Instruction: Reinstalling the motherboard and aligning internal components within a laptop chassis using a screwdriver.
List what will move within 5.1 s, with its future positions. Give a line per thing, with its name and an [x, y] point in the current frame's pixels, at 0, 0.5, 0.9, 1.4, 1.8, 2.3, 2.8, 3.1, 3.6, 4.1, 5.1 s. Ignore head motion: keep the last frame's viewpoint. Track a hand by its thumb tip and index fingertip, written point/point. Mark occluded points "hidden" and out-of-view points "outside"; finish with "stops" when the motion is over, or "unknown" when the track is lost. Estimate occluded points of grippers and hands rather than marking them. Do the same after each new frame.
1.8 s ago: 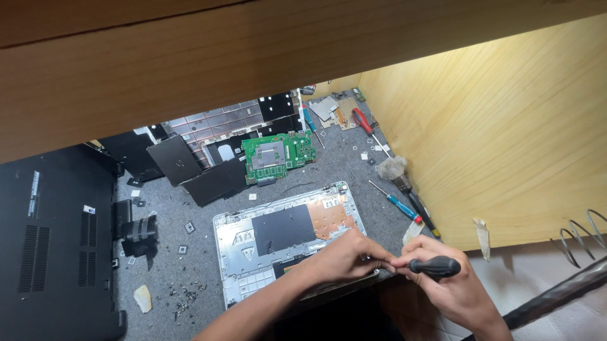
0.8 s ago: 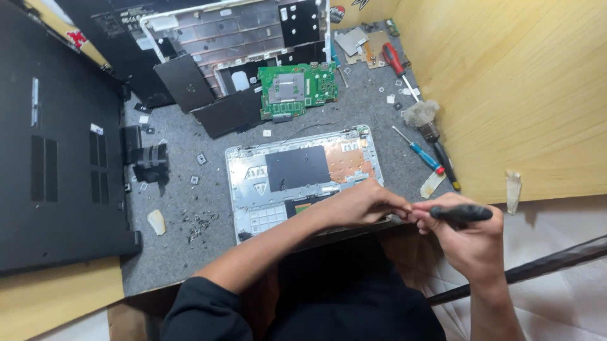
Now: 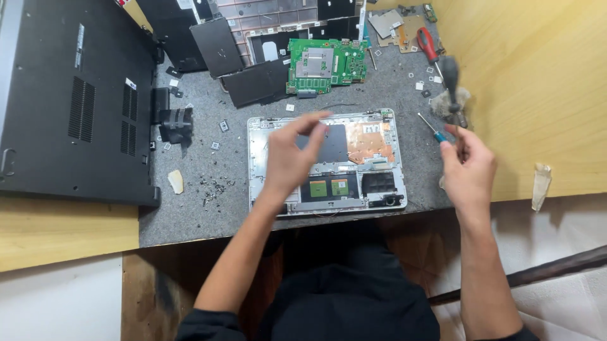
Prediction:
black-handled long screwdriver: [452, 102] [409, 106] stops
green motherboard: [326, 64] [329, 67] [345, 68] [376, 128] [374, 131] [359, 119] [374, 120] [368, 135] [372, 147] [384, 144] [381, 140]
left hand: [326, 130]/[334, 117] [308, 77]/[290, 64] [319, 84]/[304, 80] [349, 141]/[340, 123] [347, 136]/[339, 123] [329, 105]/[327, 94] [359, 89]/[355, 80] [359, 102]/[356, 94] [370, 110]/[368, 102] [380, 106]/[379, 101] [377, 104]/[376, 95]
right hand: [449, 144]/[448, 128] [426, 147]/[426, 121] [423, 148]/[426, 124] [425, 139]/[421, 126] [415, 149]/[419, 127] [382, 176]/[389, 170] [386, 173]/[393, 169] [385, 171]/[387, 168] [390, 171]/[394, 173] [390, 171]/[391, 172] [402, 183]/[400, 156]

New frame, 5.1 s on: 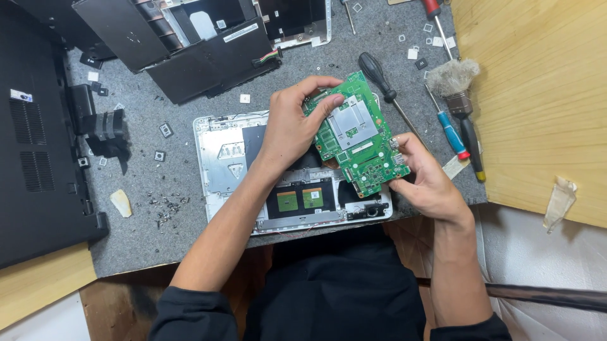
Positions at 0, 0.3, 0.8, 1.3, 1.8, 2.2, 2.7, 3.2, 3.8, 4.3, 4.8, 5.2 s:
green motherboard: [358, 135] [355, 137] [358, 140] [362, 147] [361, 147] [366, 147] [368, 141] [364, 146] [356, 155] [365, 132] stops
left hand: [346, 97]/[345, 83] [339, 94]/[338, 83] [345, 97]/[344, 85] [349, 103]/[349, 92] [344, 108]/[344, 93] [371, 169]/[360, 106] [374, 161]/[372, 109] [373, 169]/[378, 121] [358, 169]/[373, 122] [358, 166]/[314, 97] [368, 163]/[323, 103] [367, 162]/[333, 113]
right hand: [386, 181]/[384, 150] [381, 184]/[404, 148] [378, 164]/[414, 154] [378, 167]/[416, 159] [382, 165]/[420, 162] [384, 163]/[420, 166] [410, 175]/[406, 137] [371, 167]/[387, 126] [366, 169]/[383, 134] [378, 154]/[405, 130] [374, 163]/[395, 131] [371, 162]/[386, 136]

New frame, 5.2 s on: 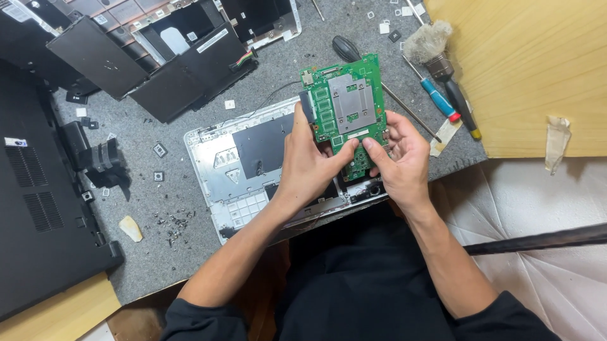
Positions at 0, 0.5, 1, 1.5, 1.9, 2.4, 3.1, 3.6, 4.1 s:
right hand: [362, 142]/[373, 114] [365, 144]/[376, 116] [365, 146]/[375, 114] [365, 138]/[373, 117] [362, 138]/[370, 118] [361, 145]/[370, 120] [361, 141]/[368, 122] [368, 144]/[369, 127] [372, 141]/[370, 120]

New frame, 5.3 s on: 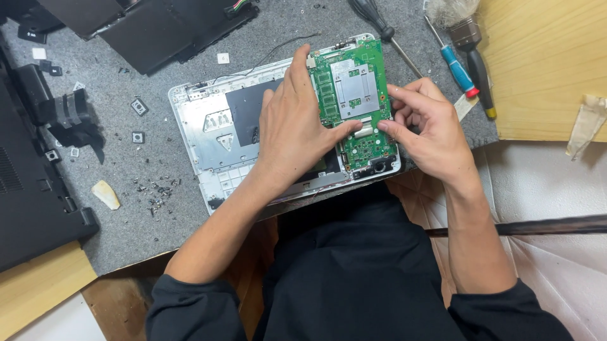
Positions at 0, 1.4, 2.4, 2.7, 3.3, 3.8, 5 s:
black-handled long screwdriver: [387, 32] [387, 32] [387, 32] [387, 32] outside outside outside
left hand: [362, 125]/[303, 46] [349, 135]/[321, 52] [344, 136]/[341, 98] [345, 146]/[345, 109] [350, 131]/[345, 104] [333, 95]/[325, 106] [297, 46]/[303, 28]
right hand: [379, 124]/[384, 85] [377, 135]/[378, 123] [363, 116]/[353, 90] [406, 81]/[403, 69] [427, 18]/[418, 19] outside outside

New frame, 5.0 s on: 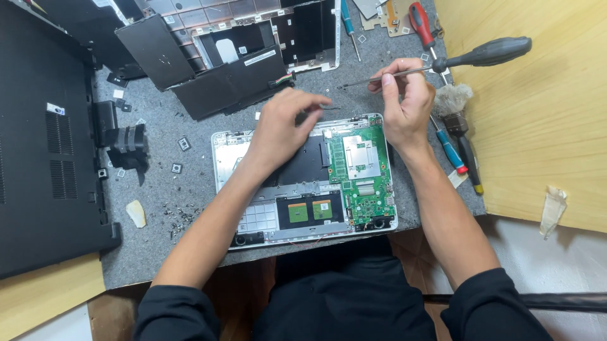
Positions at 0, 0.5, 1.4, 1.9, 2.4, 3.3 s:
left hand: [322, 114]/[329, 103] [325, 90]/[324, 94] [330, 127]/[329, 129] [332, 131]/[329, 133] [330, 126]/[332, 129] [324, 123]/[327, 130]

